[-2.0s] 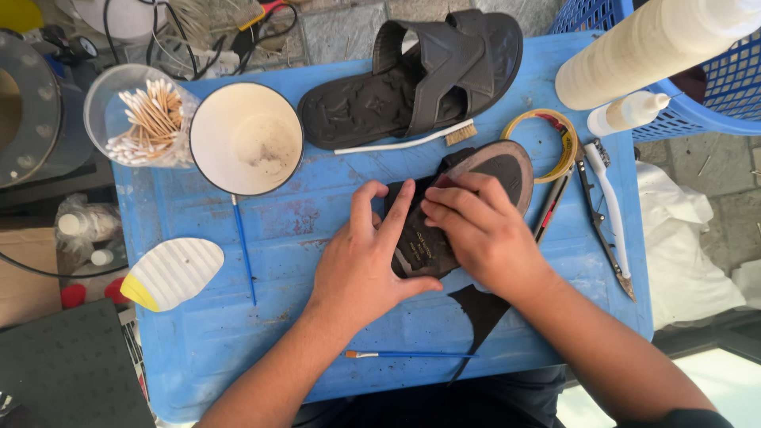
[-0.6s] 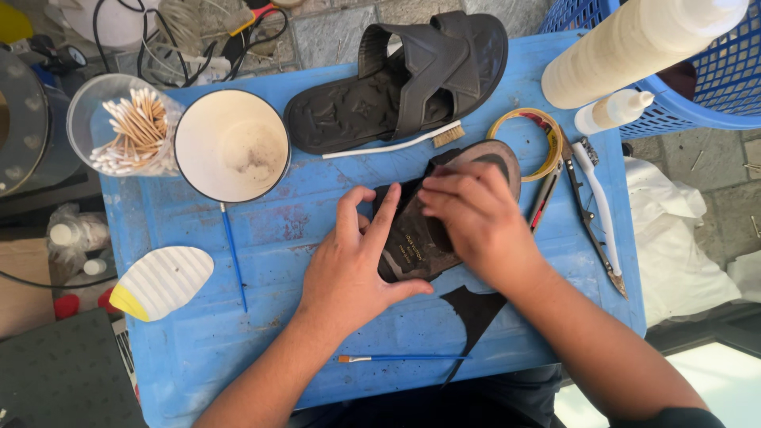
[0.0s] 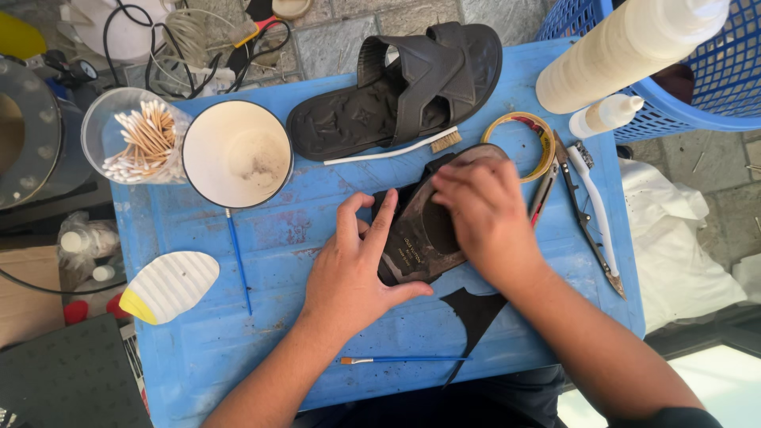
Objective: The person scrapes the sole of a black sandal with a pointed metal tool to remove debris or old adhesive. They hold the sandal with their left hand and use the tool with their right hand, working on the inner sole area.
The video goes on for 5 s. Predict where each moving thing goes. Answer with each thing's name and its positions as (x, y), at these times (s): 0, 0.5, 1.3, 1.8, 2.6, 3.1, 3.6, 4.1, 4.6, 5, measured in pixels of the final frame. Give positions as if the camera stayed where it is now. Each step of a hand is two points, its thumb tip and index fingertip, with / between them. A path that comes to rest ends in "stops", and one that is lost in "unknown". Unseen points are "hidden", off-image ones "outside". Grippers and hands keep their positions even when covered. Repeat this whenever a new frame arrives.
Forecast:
small reddish-brown sandpaper piece: hidden hidden hidden hidden hidden hidden (520, 159) (451, 231) (442, 224) (445, 223)
right hand: (441, 201)/(437, 180) (439, 203)/(436, 183) (514, 149)/(519, 141) (475, 170)/(473, 151) (469, 184)/(456, 167) (464, 192)/(459, 176) (531, 157)/(532, 146) (435, 245)/(431, 224) (416, 225)/(418, 213) (418, 224)/(419, 213)

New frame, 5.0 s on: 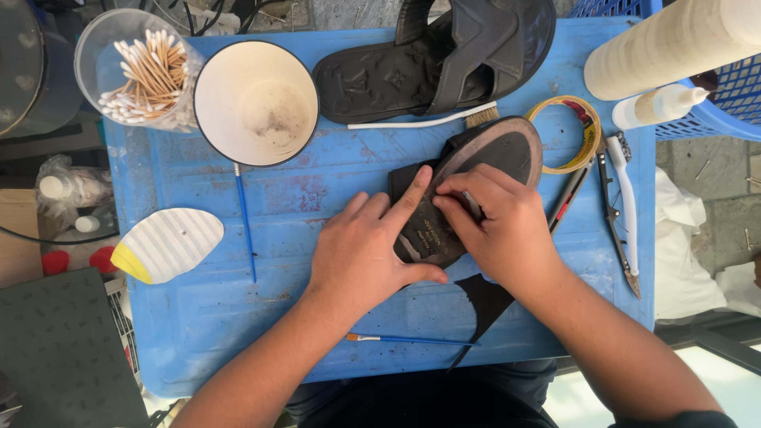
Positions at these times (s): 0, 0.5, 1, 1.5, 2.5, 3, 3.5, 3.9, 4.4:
black sandal with brown-rimmed sole: (432, 209) (434, 208) (455, 202) (452, 193) (446, 197) (436, 200) stops
long pointed metal scraping tool: (611, 214) (611, 214) (611, 214) (618, 204) (665, 231) (567, 186) (557, 169) (561, 192) (568, 192)
small reddish-brown sandpaper piece: (466, 203) (469, 199) (556, 189) (549, 186) (549, 186) hidden hidden hidden hidden
left hand: (443, 291)/(428, 167) (441, 289)/(429, 167) (430, 261)/(427, 170) (427, 256)/(413, 178) (425, 260)/(405, 175) (423, 265)/(405, 176) (424, 266)/(405, 178) stops
right hand: (444, 201)/(446, 189) (446, 194)/(452, 182) (575, 202)/(597, 199) (621, 221)/(632, 215) (650, 234)/(654, 233) (497, 194)/(476, 170) (473, 184)/(467, 172) (461, 187)/(470, 179) (464, 183)/(475, 176)

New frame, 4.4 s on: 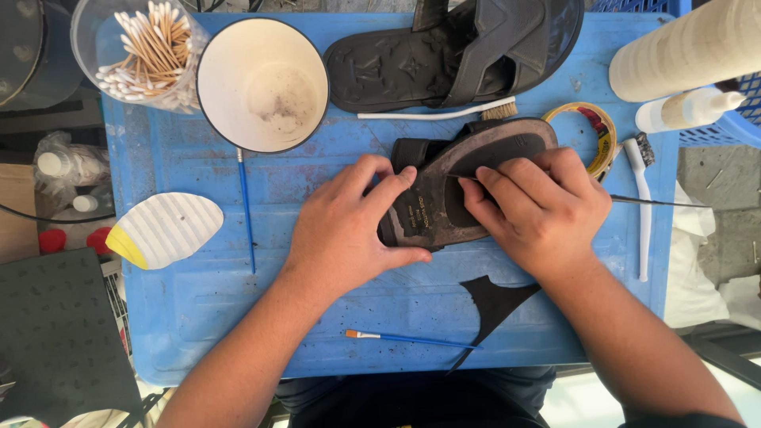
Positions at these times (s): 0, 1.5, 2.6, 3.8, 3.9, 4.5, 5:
long pointed metal scraping tool: (579, 194) (583, 198) (581, 203) (572, 192) (570, 196) (564, 203) (563, 204)
right hand: (470, 178)/(483, 171) (470, 185)/(480, 179) (466, 195)/(480, 188) (467, 223)/(463, 200) (470, 227)/(464, 205) (461, 214)/(470, 202) (465, 219)/(475, 211)

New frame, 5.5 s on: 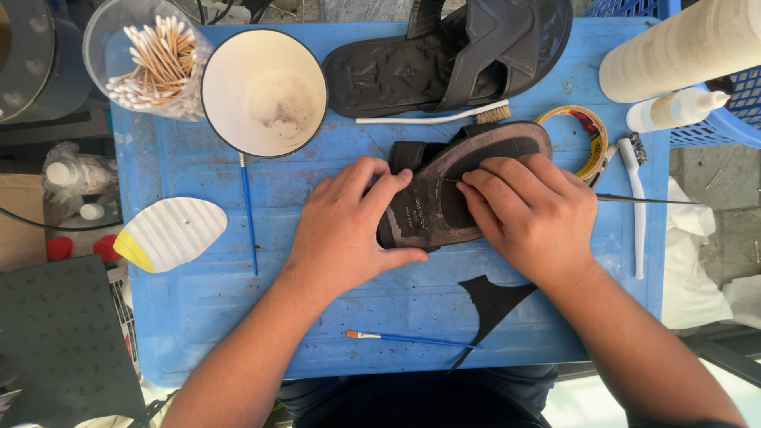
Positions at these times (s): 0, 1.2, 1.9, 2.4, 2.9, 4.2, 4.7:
long pointed metal scraping tool: (573, 194) (578, 206) (581, 211) (580, 212) (578, 206) (584, 218) (584, 200)
right hand: (465, 184)/(470, 177) (462, 182)/(472, 180) (462, 194)/(467, 187) (457, 208)/(464, 202) (458, 207)/(462, 199) (461, 225)/(464, 216) (462, 195)/(465, 186)

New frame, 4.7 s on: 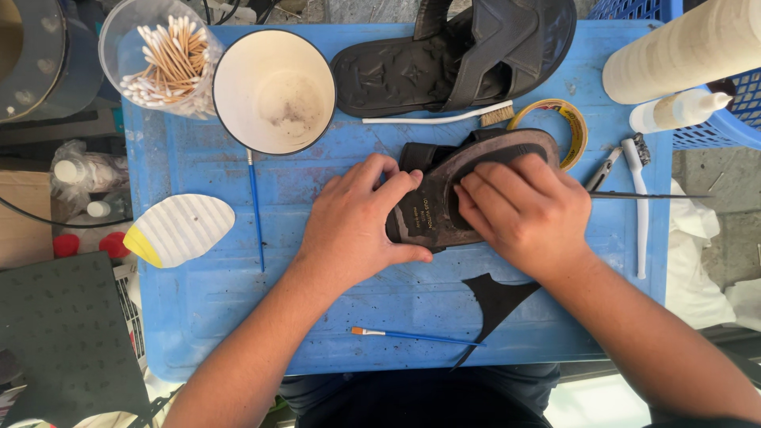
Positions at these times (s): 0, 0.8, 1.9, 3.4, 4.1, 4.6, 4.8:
long pointed metal scraping tool: (585, 194) (578, 201) (584, 202) (583, 174) (579, 179) (582, 195) (583, 192)
right hand: (466, 190)/(469, 181) (455, 200)/(460, 191) (462, 197)/(466, 191) (461, 182)/(464, 174) (458, 192)/(461, 185) (461, 210)/(462, 202) (464, 201)/(465, 192)

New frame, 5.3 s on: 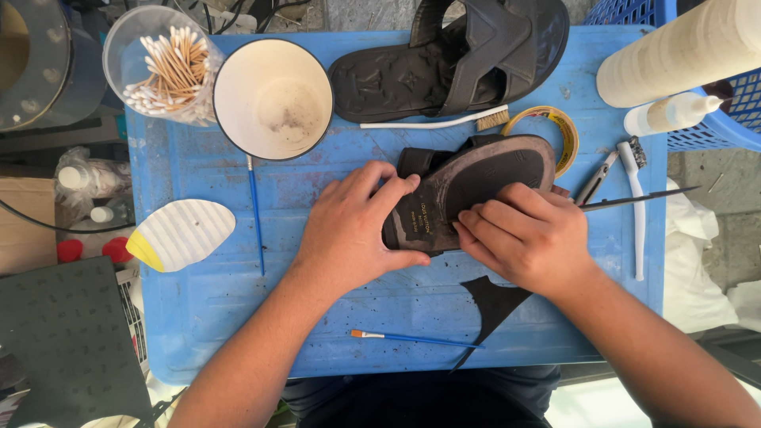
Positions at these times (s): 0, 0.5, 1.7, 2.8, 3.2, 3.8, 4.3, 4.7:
long pointed metal scraping tool: (580, 208) (544, 207) (556, 204) (555, 205) (558, 203) (558, 207) (559, 216) (556, 219)
left hand: (424, 266)/(416, 179) (434, 271)/(415, 259) (438, 263)/(426, 172) stops
right hand: (464, 223)/(463, 215) (480, 202)/(484, 189) (472, 226)/(470, 210) (467, 216)/(472, 209) (468, 220)/(470, 211) (463, 212)/(468, 204) (463, 204)/(471, 202) (461, 211)/(467, 207)

